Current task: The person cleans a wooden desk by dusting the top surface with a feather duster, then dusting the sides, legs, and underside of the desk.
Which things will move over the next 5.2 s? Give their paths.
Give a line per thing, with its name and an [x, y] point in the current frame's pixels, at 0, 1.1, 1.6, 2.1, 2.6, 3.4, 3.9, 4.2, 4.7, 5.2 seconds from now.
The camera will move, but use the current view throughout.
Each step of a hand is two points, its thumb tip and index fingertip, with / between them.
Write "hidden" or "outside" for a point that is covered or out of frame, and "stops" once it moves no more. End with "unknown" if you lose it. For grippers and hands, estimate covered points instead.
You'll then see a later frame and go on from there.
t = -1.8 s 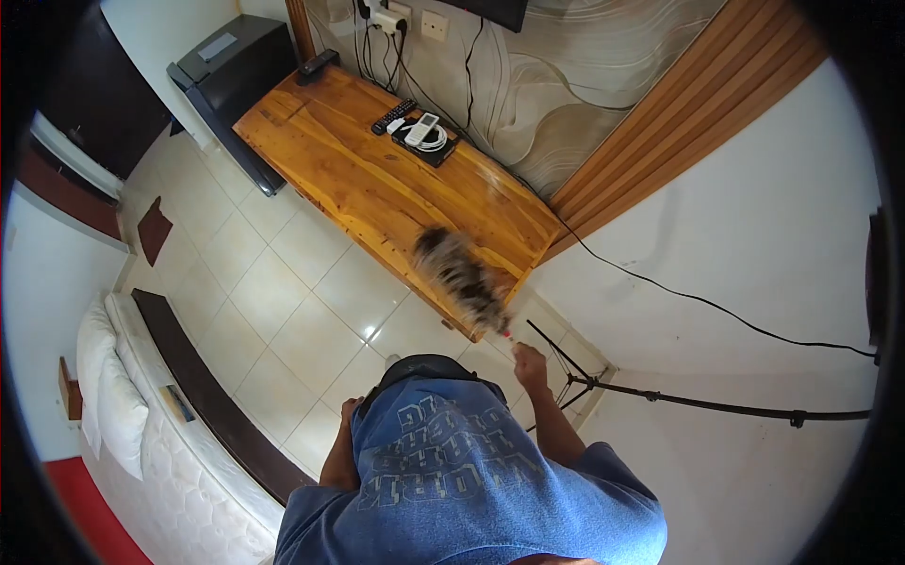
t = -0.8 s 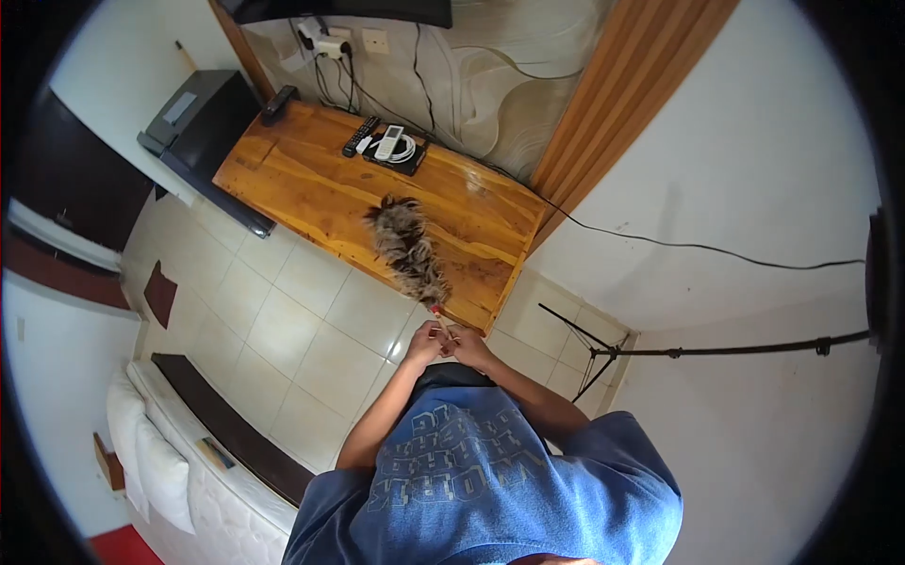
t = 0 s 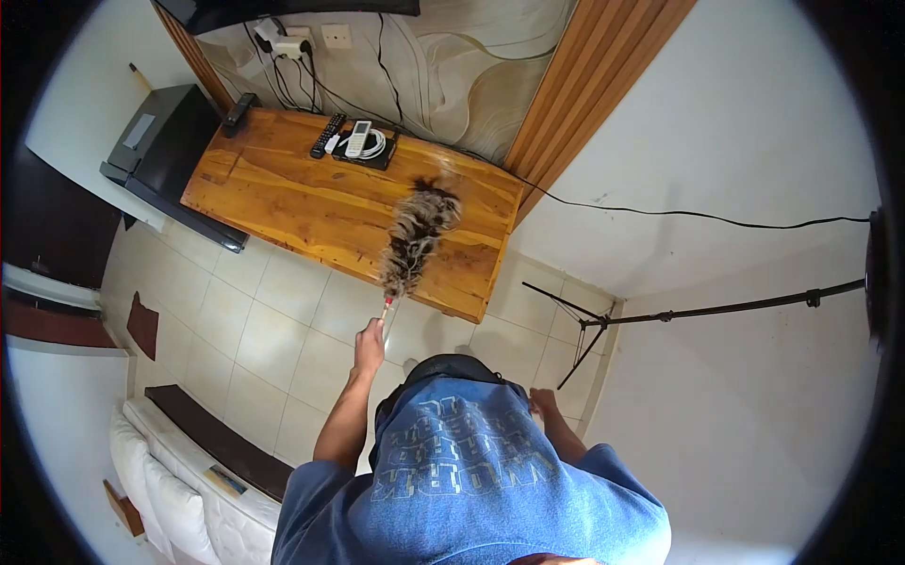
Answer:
feather duster: [414, 244] [471, 330] [472, 278] [449, 213] [477, 220] [413, 191] [430, 221] [438, 248] [428, 271] [372, 272]
left hand: [384, 325]/[382, 329] [396, 360]/[392, 360] [403, 334]/[398, 336] [419, 276]/[412, 280] [428, 273]/[419, 277] [401, 251]/[394, 256] [402, 285]/[399, 291] [393, 316]/[389, 323] [394, 351]/[392, 356] [378, 356]/[379, 359]
right hand: [528, 389]/[526, 396] [493, 396]/[501, 398] [510, 374]/[515, 379] [523, 369]/[528, 374] [532, 382]/[537, 384] [536, 366]/[537, 367] [533, 376]/[535, 376] [529, 372]/[531, 372] [522, 364]/[528, 364] [520, 366]/[527, 370]

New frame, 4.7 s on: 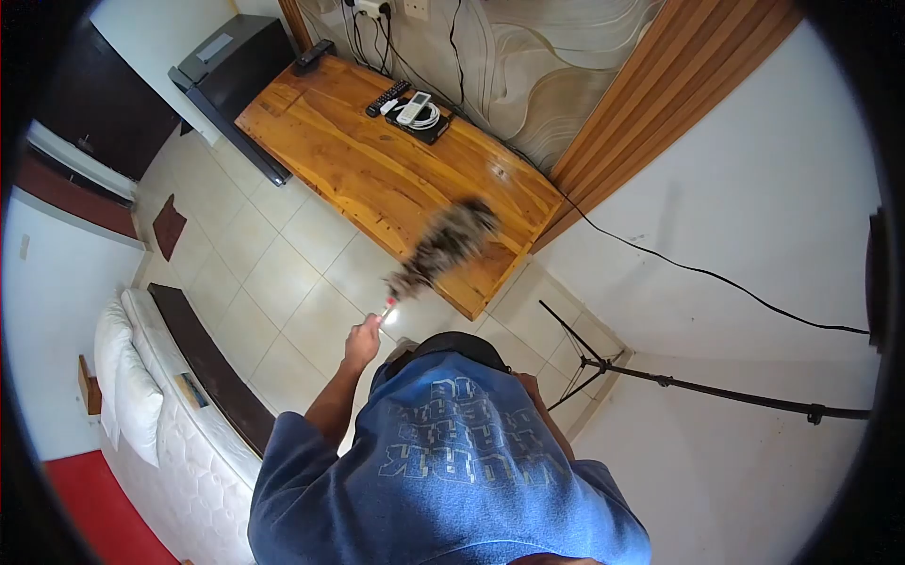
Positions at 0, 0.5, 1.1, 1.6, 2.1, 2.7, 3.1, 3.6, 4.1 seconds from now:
feather duster: [438, 253] [385, 236] [411, 246] [448, 273] [406, 236] [379, 196] [393, 195] [329, 174] [340, 185]
left hand: [379, 318]/[377, 323] [364, 318]/[364, 322] [372, 323]/[371, 327] [377, 331]/[372, 335] [353, 304]/[350, 311] [333, 260]/[329, 268] [325, 246]/[321, 256] [313, 245]/[311, 254] [305, 252]/[304, 258]
right hand: [505, 378]/[512, 380] [502, 378]/[508, 385] [499, 383]/[503, 385] [495, 383]/[497, 385] [498, 381]/[502, 383] [467, 372]/[466, 383] [459, 373]/[464, 384] [456, 372]/[459, 379] [445, 358]/[444, 363]

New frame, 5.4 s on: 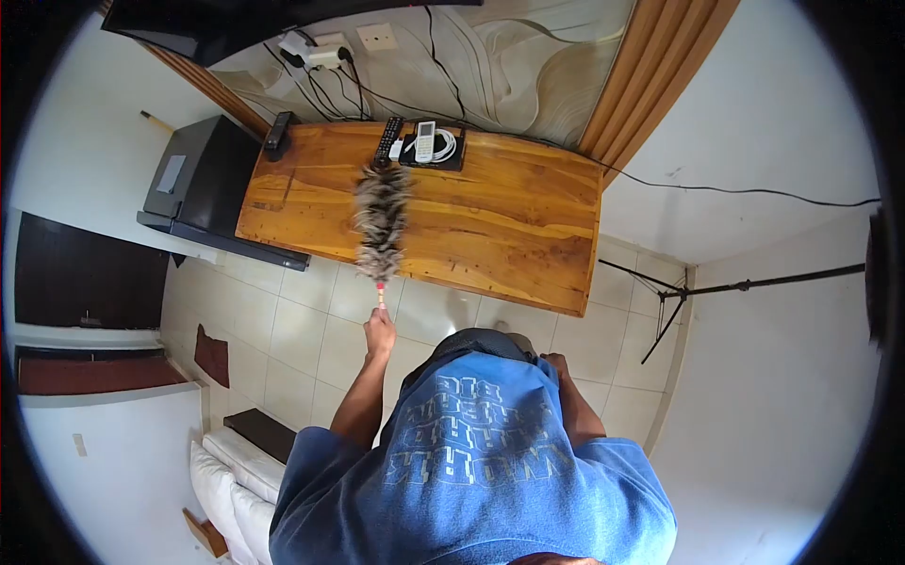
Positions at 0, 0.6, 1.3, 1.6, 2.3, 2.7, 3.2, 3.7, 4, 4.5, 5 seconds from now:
feather duster: [380, 226] [358, 241] [347, 215] [348, 173] [340, 211] [333, 227] [338, 216] [281, 215] [293, 179] [310, 153] [283, 168]
left hand: [383, 305]/[383, 314] [383, 313]/[383, 319] [358, 282]/[362, 293] [342, 231]/[344, 243] [352, 282]/[355, 288] [348, 300]/[352, 306] [333, 286]/[335, 292] [308, 262]/[316, 270] [305, 231]/[310, 241] [296, 206]/[299, 216] [284, 223]/[289, 233]
right hand: [534, 362]/[541, 362] [544, 350]/[548, 355] [528, 351]/[535, 352] [520, 351]/[525, 355] [511, 347]/[519, 346] [512, 347]/[518, 345] [509, 346]/[515, 342] [496, 339]/[502, 335] [489, 336]/[497, 333] [481, 328]/[485, 336] [478, 327]/[481, 328]

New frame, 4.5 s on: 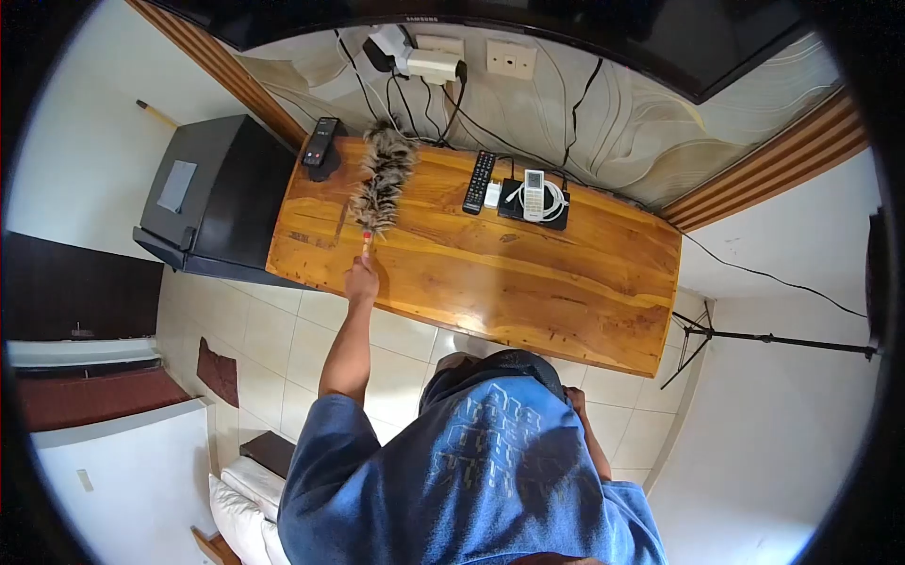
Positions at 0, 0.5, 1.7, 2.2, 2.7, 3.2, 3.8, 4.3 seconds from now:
feather duster: [380, 185] [341, 199] [277, 275] [313, 287] [476, 314] [559, 343] [565, 351] [612, 361]
left hand: [364, 253]/[363, 263] [347, 272]/[350, 282] [319, 322]/[327, 328] [351, 346]/[354, 352] [434, 396]/[432, 397] [509, 417]/[502, 421] [558, 441]/[558, 424] [475, 514]/[475, 515]
right hand: [562, 386]/[560, 391] [553, 380]/[553, 380] [548, 379]/[549, 381] [554, 378]/[552, 380] [573, 395]/[573, 396] [594, 418]/[593, 418] [569, 422]/[564, 422] [620, 429]/[617, 431]

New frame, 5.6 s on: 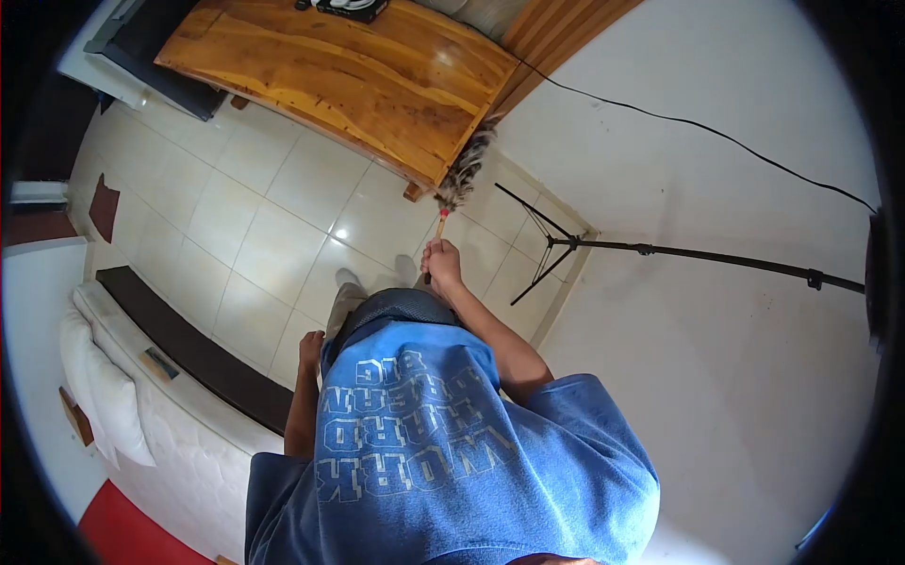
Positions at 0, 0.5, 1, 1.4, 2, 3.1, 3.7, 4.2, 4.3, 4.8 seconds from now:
feather duster: [462, 175] [470, 164] [463, 168] [463, 169] [476, 139] [470, 147] [469, 156] [477, 139] [479, 126] [476, 127]
left hand: [322, 330]/[325, 332] [313, 335]/[318, 340] [413, 163]/[407, 147] [443, 129]/[427, 117] [434, 148]/[438, 140] [439, 170]/[445, 160] [437, 173]/[446, 167] stops
right hand: [432, 240]/[427, 247] [427, 240]/[418, 250] [413, 242]/[413, 246] [422, 252]/[423, 252] [428, 211]/[427, 210] [428, 211]/[424, 214] [426, 202]/[422, 203] [427, 194]/[425, 197] [434, 187]/[432, 189] [437, 188]/[433, 190]

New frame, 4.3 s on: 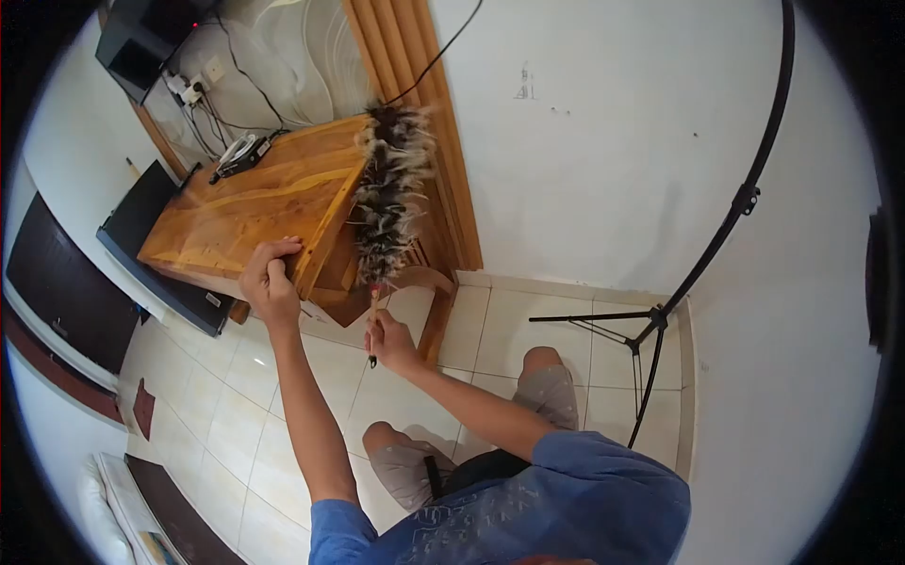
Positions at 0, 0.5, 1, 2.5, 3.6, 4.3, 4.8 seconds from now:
feather duster: [389, 205] [398, 217] [377, 265] [448, 298] [447, 263] [436, 245] [467, 282]
right hand: [371, 325]/[371, 329] [387, 329]/[386, 336] [382, 385]/[385, 388] [414, 348]/[412, 350] [502, 339]/[501, 338] [508, 268]/[506, 265] [521, 296]/[520, 290]

